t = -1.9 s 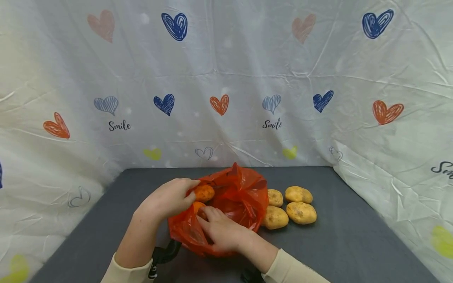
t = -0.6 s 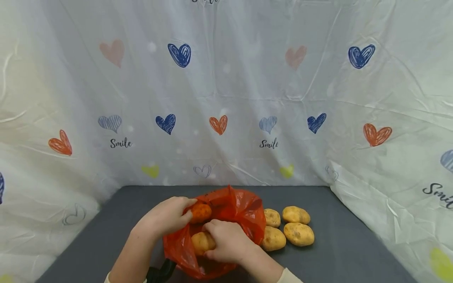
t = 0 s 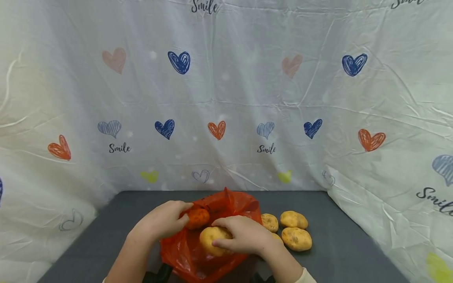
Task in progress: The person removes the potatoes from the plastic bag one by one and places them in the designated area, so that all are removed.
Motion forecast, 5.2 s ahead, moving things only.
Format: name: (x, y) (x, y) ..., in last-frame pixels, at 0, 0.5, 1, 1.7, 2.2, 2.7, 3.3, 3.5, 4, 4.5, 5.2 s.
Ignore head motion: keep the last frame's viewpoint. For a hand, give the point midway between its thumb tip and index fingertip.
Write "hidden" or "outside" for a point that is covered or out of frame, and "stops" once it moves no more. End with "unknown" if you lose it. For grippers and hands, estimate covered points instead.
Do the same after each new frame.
red plastic bag: (211, 228) (204, 238) (207, 238) (210, 232) (214, 231) (214, 229) (213, 228) (213, 229) (213, 228) (213, 228) (207, 231)
large yellow potato: (214, 240) (225, 232) (241, 224) (252, 218) (271, 237) (265, 253) (266, 260) (266, 260) (265, 253) (267, 256) (261, 252)
left hand: (189, 214) (188, 213) (186, 211) (182, 206) (187, 206) (188, 207) (187, 206) (188, 206) (188, 206) (187, 206) (183, 206)
right hand: (209, 237) (223, 230) (240, 227) (256, 220) (273, 238) (269, 256) (277, 264) (279, 265) (271, 255) (272, 251) (237, 220)

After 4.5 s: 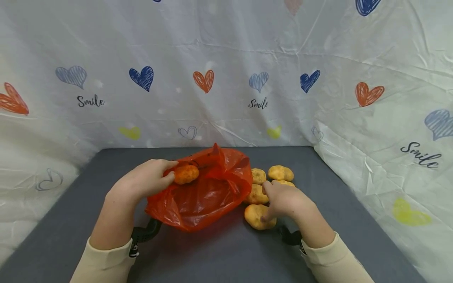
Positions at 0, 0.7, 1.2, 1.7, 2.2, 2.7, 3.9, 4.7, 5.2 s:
red plastic bag: (204, 191) (198, 194) (195, 195) (202, 199) (211, 185) (212, 185) (202, 203) (190, 201) (198, 195)
oblong yellow potato: (185, 175) (185, 175) (185, 175) (185, 175) (187, 175) (185, 183) (192, 180) (207, 190) (241, 184)
left hand: (175, 170) (171, 171) (174, 172) (176, 173) (176, 179) (178, 175) (180, 176) (173, 175) (172, 179)
right hand: (262, 209) (229, 183) (201, 177) (188, 185) (180, 190) (187, 186) (190, 183) (207, 189) (247, 187)

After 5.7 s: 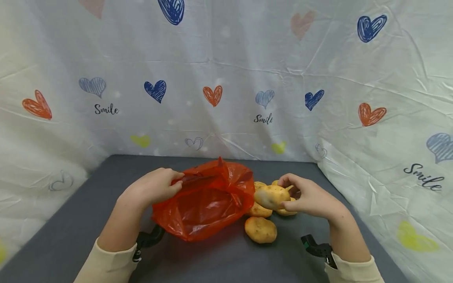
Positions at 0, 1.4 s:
oblong yellow potato: (273, 197) (290, 224)
right hand: (278, 198) (296, 219)

